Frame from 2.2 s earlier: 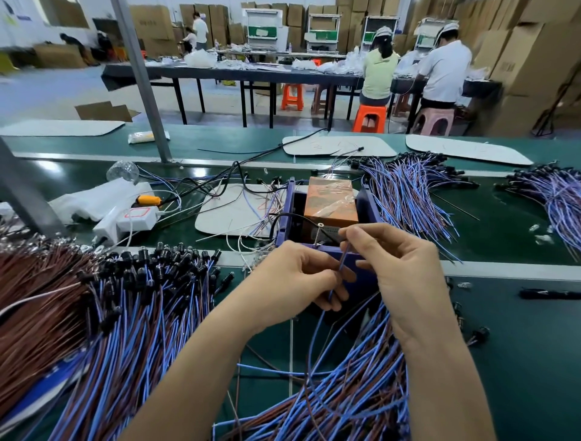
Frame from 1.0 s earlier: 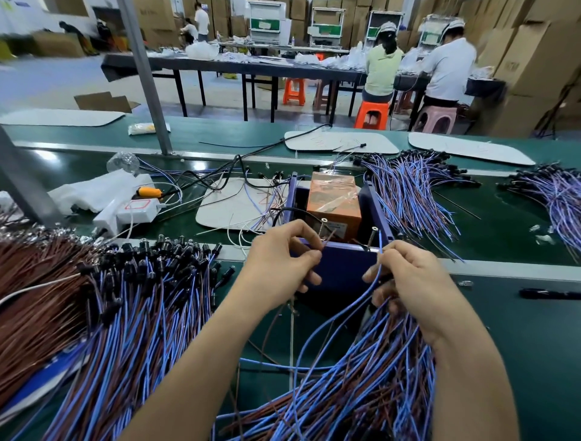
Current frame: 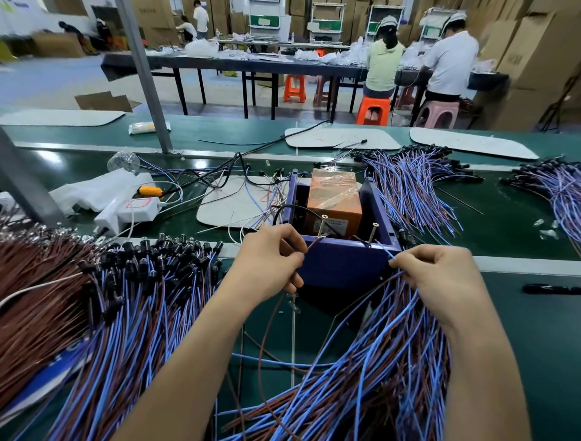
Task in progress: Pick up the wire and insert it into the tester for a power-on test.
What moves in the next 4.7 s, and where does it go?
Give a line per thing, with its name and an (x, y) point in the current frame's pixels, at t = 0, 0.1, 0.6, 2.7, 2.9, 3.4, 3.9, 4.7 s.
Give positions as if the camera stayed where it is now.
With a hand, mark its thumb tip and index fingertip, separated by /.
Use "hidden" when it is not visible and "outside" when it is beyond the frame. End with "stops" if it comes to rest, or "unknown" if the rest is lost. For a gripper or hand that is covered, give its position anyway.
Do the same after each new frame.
blue and brown wire with black socket: hidden hidden hidden hidden hidden (244, 323) (318, 307) (407, 254)
left hand: (292, 257)/(303, 255) (291, 258)/(303, 255) (294, 256)/(303, 255) (318, 323)/(317, 328) (237, 273)/(238, 258) (278, 213)/(283, 205) (335, 206)/(329, 191) (335, 322)/(345, 317)
right hand: (391, 258)/(387, 267) (394, 259)/(388, 267) (389, 263)/(384, 273) (459, 293)/(436, 300) (446, 286)/(432, 291) (383, 240)/(359, 248) (405, 222)/(371, 229) (417, 223)/(398, 217)

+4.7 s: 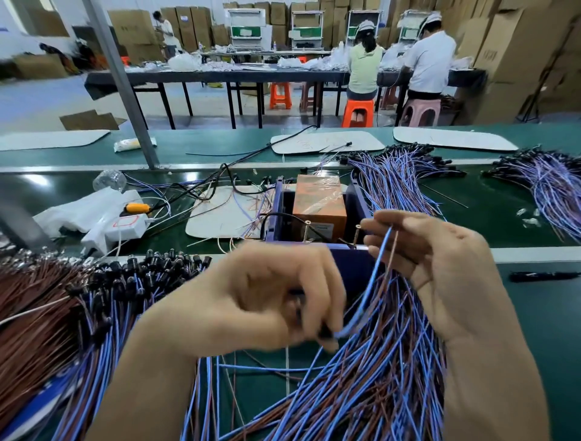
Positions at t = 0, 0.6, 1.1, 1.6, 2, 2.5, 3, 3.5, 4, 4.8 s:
blue and brown wire with black socket: (382, 255) (368, 265) (335, 307) (348, 340) (345, 350) (347, 366) (348, 365) (323, 391) (308, 393) (304, 393)
left hand: (314, 326)/(319, 321) (327, 266)/(350, 227) (332, 251)/(350, 257) (363, 291)/(379, 308) (364, 311)/(376, 330) (370, 325)/(376, 342) (359, 279)/(377, 292) (312, 262)/(329, 271) (298, 270)/(307, 285) (298, 276)/(306, 290)
right hand: (395, 223)/(375, 219) (352, 256)/(349, 256) (332, 284)/(329, 277) (364, 230)/(356, 232) (367, 223)/(358, 229) (385, 222)/(376, 228) (351, 241)/(343, 248) (363, 269)/(360, 284) (359, 268)/(357, 284) (360, 269)/(355, 284)

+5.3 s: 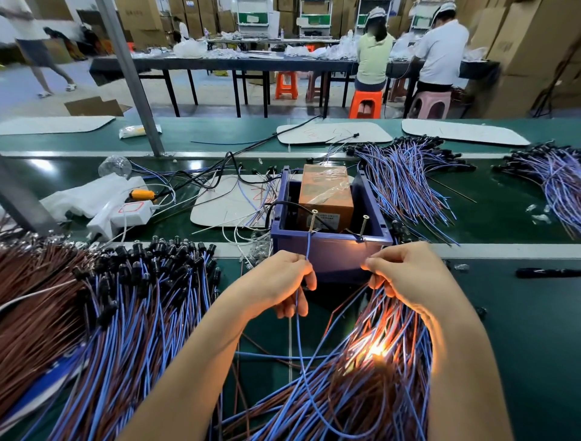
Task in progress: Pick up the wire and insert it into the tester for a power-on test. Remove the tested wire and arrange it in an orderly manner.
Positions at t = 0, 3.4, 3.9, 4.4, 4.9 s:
blue and brown wire with black socket: hidden (361, 255) (301, 280) (305, 325) (298, 339)
right hand: (363, 261)/(360, 271) (356, 213)/(356, 201) (304, 284)/(302, 276) (328, 230)/(320, 233) (345, 228)/(335, 217)

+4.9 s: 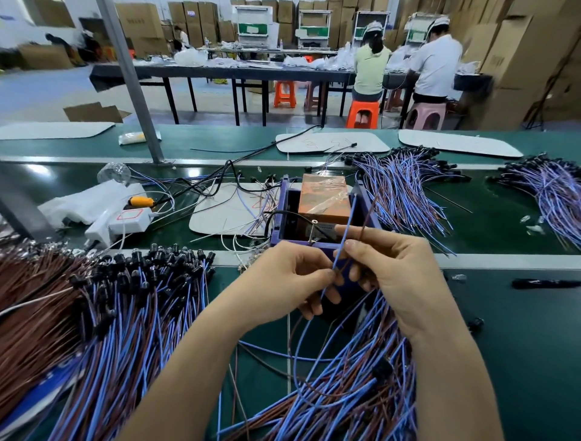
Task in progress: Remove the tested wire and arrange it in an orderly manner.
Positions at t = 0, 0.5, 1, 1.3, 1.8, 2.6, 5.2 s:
blue and brown wire with black socket: (298, 350) (290, 362) (305, 362) (309, 374) (292, 384) (291, 384) (318, 318)
left hand: (331, 274)/(338, 287) (323, 294)/(326, 311) (330, 276)/(337, 287) (314, 248)/(326, 259) (301, 260)/(314, 286) (301, 266)/(309, 290) (232, 264)/(247, 247)
right hand: (344, 239)/(335, 228) (403, 202)/(374, 209) (352, 245)/(350, 260) (372, 265)/(374, 283) (375, 273)/(364, 285) (375, 278)/(363, 291) (428, 301)/(379, 301)

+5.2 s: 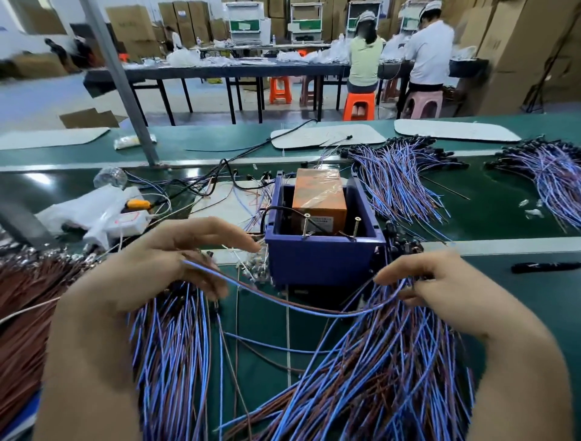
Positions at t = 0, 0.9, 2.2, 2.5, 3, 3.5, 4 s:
blue and brown wire with black socket: (313, 311) (302, 335) hidden hidden hidden hidden hidden
blue and brown wire with black socket: hidden (244, 340) (370, 265) (344, 295) (367, 303) (379, 302) (360, 320)
left hand: (226, 261)/(240, 244) (247, 247)/(252, 239) (349, 279)/(357, 273) (298, 211)/(321, 199) (346, 251)/(357, 272) (349, 254)/(367, 265) (309, 257)/(319, 288)
right hand: (424, 289)/(374, 291) (356, 265)/(341, 267) (367, 220)/(377, 162) (322, 273)/(315, 280) (336, 238)/(333, 241) (348, 235)/(353, 228) (369, 249)/(367, 259)

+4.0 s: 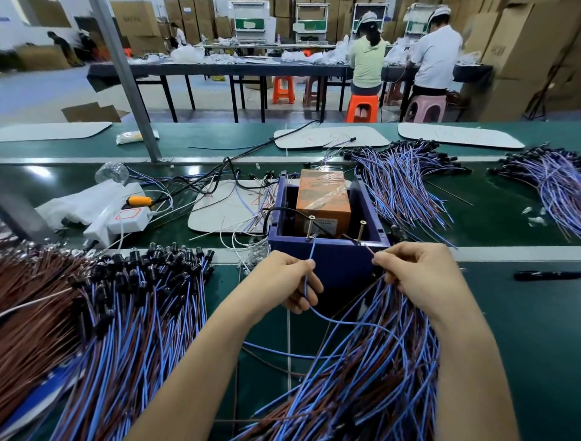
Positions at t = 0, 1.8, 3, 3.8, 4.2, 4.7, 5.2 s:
blue and brown wire with black socket: (363, 325) (376, 302) hidden hidden hidden hidden hidden
blue and brown wire with black socket: hidden hidden hidden (394, 220) (413, 293) (362, 305) (371, 310)
left hand: (312, 260)/(322, 292) (328, 221)/(342, 229) (212, 267)/(232, 262) unknown
right hand: (373, 253)/(371, 263) (333, 251)/(334, 256) (433, 298)/(405, 285) (421, 193)/(406, 186) (490, 220)/(541, 219) (323, 258)/(310, 244) (343, 238)/(344, 245)

